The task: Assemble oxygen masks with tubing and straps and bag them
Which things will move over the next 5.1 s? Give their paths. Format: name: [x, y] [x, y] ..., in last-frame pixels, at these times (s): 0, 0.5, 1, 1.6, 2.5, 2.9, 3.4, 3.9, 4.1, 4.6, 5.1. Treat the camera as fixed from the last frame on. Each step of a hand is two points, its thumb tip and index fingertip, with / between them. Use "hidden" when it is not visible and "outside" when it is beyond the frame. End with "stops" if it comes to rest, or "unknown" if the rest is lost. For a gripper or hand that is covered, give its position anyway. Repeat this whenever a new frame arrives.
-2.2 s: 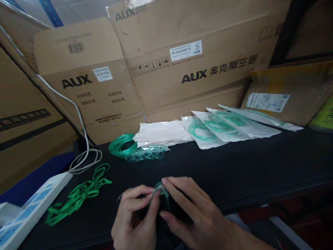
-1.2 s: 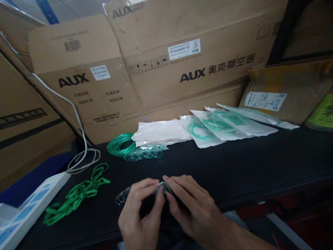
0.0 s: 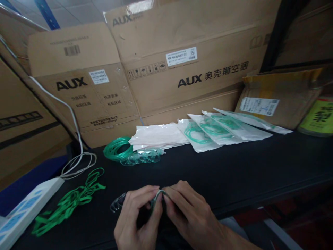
clear green oxygen mask: [159, 197] [163, 194] [159, 197] [159, 201] [162, 179] [161, 180] [162, 178] [163, 177] [165, 174] [194, 159] [194, 157]
green elastic strap: hidden hidden hidden hidden hidden [85, 184] [58, 172] [31, 163] [31, 136] [170, 174] [175, 179]
left hand: [156, 196]/[158, 196] [161, 199]/[164, 199] [152, 196]/[152, 197] [149, 193]/[152, 190] [99, 190]/[108, 180] [89, 171]/[89, 171] [27, 146]/[23, 146] [10, 142]/[7, 144] outside [150, 170]/[150, 168] [169, 181]/[169, 177]
right hand: [168, 199]/[160, 199] [169, 196]/[164, 208] [157, 218]/[155, 182] [155, 224]/[149, 185] [162, 183]/[164, 173] [161, 185]/[162, 175] [164, 180]/[163, 175] [165, 178]/[163, 175] [167, 174]/[165, 171] [197, 156]/[196, 159] [196, 154]/[196, 155]

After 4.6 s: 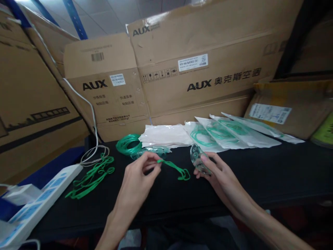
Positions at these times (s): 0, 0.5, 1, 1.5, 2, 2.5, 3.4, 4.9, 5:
clear green oxygen mask: [198, 158] [199, 156] [200, 154] [197, 154] [198, 155] [195, 155] [191, 156] stops
green elastic strap: [176, 169] [180, 174] [181, 174] [179, 172] [178, 171] [173, 165] stops
left hand: [159, 163]/[159, 162] [175, 175]/[175, 172] [183, 174]/[182, 171] [184, 174]/[186, 173] [183, 178]/[186, 170] [183, 164]/[185, 163] stops
right hand: [201, 155]/[200, 158] [200, 153]/[200, 155] [201, 150]/[200, 152] [200, 150]/[196, 152] [200, 150]/[196, 153] [199, 151]/[195, 153] [192, 158]/[191, 151] [186, 164]/[195, 155] [186, 165]/[193, 156]

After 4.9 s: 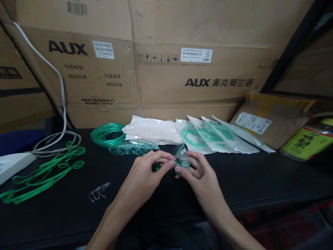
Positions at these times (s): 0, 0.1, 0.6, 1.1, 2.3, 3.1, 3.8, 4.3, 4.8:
clear green oxygen mask: [182, 159] [181, 159] [176, 160] [173, 167] [165, 174] [174, 171] [194, 156] [213, 146] [211, 145]
green elastic strap: [158, 167] [158, 167] [166, 169] [167, 171] [163, 168] [159, 170] [155, 156] [154, 151] [130, 136]
left hand: [172, 163]/[175, 163] [173, 163]/[175, 161] [175, 172]/[178, 160] [174, 174]/[178, 164] [166, 172]/[169, 167] [170, 161]/[175, 163] [145, 154]/[146, 150] [108, 151]/[109, 153] [79, 150]/[58, 120]
right hand: [177, 166]/[186, 155] [176, 166]/[184, 157] [176, 165]/[175, 154] [178, 169]/[178, 166] [200, 158]/[195, 161] [171, 183]/[172, 156] [188, 158]/[191, 144] [213, 140]/[215, 134] [213, 139]/[210, 138]

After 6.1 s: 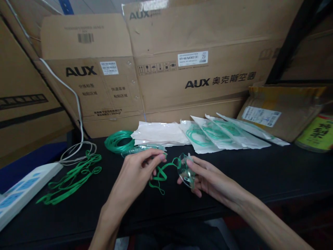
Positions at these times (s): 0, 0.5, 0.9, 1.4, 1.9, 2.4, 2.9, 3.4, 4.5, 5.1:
clear green oxygen mask: [187, 172] [185, 169] [185, 169] [185, 169] [184, 168] [181, 174] [179, 174] [179, 172] [179, 172] [198, 147]
green elastic strap: [162, 174] [167, 179] [166, 181] [165, 183] [167, 180] [174, 178] [176, 174] [175, 173] [182, 174] [181, 158]
left hand: [164, 157]/[165, 157] [175, 164]/[179, 164] [175, 164]/[178, 165] [174, 166]/[176, 167] [176, 168]/[178, 168] [183, 174]/[184, 166] [181, 178]/[183, 167] [179, 176]/[181, 169] [176, 175]/[178, 169] [173, 170]/[174, 155]
right hand: [185, 160]/[183, 166] [185, 162]/[179, 165] [186, 162]/[180, 165] [186, 161]/[180, 165] [183, 164]/[181, 167] [181, 167]/[180, 168] [183, 171]/[181, 170] [185, 170]/[182, 175] [196, 169]/[197, 173] [198, 151]/[197, 142]

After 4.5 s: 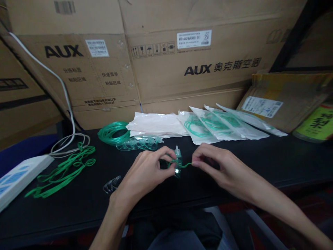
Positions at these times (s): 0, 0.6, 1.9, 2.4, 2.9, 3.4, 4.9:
clear green oxygen mask: [176, 163] [197, 138] [184, 153] [192, 154] [192, 153] [191, 154] [189, 155]
green elastic strap: [180, 165] [179, 149] [180, 157] [178, 163] [176, 164] [174, 165] [173, 166]
left hand: [174, 166]/[175, 160] [170, 161]/[172, 146] [179, 160]/[184, 163] [174, 158]/[177, 156] [124, 136]/[122, 135] [120, 131]/[120, 135] [102, 124]/[104, 127]
right hand: [194, 160]/[195, 164] [197, 142]/[196, 132] [186, 149]/[180, 144] [182, 152]/[183, 145] [181, 151]/[181, 145] [180, 153]/[181, 147] [179, 154]/[179, 147]

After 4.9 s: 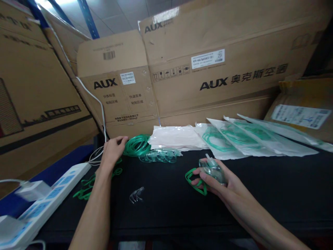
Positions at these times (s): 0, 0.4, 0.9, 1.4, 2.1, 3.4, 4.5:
clear green oxygen mask: [212, 171] [212, 171] [212, 171] [212, 171] [212, 171] [218, 170] [194, 159]
coiled green oxygen tubing: [136, 144] [139, 143] [132, 132] [120, 125] [126, 128] [91, 48] [162, 154]
left hand: [129, 137]/[129, 139] [143, 150]/[141, 149] [128, 132]/[129, 134] [117, 127]/[115, 125] [120, 128]/[119, 128] [69, 38]/[81, 48] [149, 146]/[145, 136]
right hand: [201, 170]/[200, 161] [201, 170]/[200, 162] [202, 170]/[200, 162] [201, 171]/[199, 161] [202, 170]/[199, 162] [206, 167]/[204, 160] [182, 159]/[180, 155]

